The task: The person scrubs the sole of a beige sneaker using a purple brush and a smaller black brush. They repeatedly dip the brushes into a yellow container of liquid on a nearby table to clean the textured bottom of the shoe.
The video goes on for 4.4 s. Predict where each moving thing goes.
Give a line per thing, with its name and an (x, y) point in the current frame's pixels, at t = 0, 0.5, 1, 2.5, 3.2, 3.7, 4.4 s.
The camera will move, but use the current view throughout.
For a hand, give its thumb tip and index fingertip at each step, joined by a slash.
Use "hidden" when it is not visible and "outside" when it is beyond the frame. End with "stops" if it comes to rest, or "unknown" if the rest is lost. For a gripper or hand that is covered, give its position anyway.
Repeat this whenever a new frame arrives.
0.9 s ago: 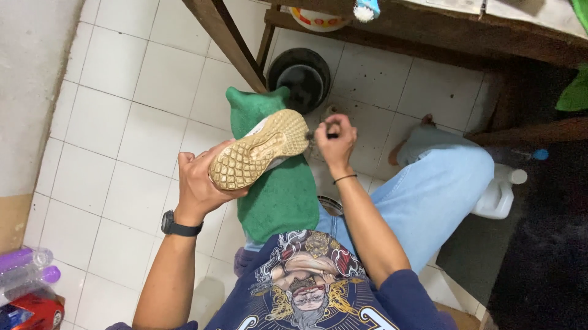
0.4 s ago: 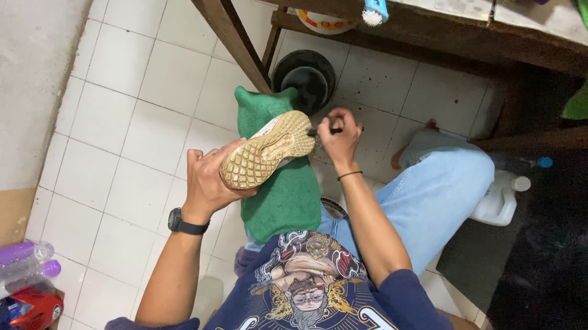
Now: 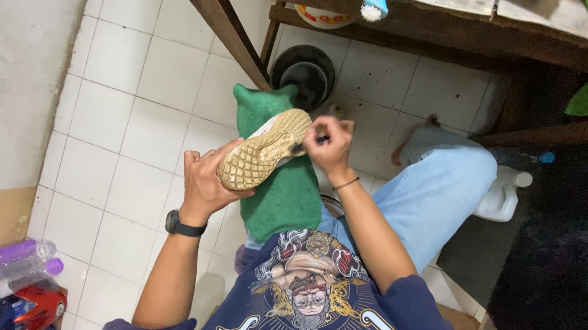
beige-soled sneaker: (265, 149) (267, 145) (267, 144) (278, 147) (284, 151) stops
small black brush: (311, 143) (320, 144) (327, 140) (318, 128) (326, 118) (316, 127) (317, 126)
left hand: (266, 190)/(243, 141) (266, 188)/(243, 139) (266, 189)/(242, 139) (277, 188)/(256, 142) (281, 186)/(261, 143) (285, 186)/(264, 143) (289, 188)/(264, 144)
right hand: (312, 126)/(316, 122) (322, 130)/(326, 128) (327, 129)/(331, 127) (325, 116)/(328, 111) (327, 110)/(333, 106) (322, 112)/(324, 108) (314, 121)/(319, 115)

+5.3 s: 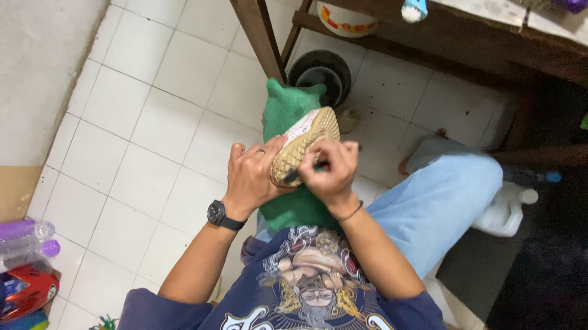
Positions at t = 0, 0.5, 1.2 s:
beige-soled sneaker: (304, 145) (299, 147) (360, 103)
small black brush: (308, 170) (331, 154) outside
left hand: (304, 185)/(286, 140) (302, 185)/(283, 140) (349, 150)/(341, 85)
right hand: (311, 149)/(317, 146) (334, 139)/(341, 136) outside

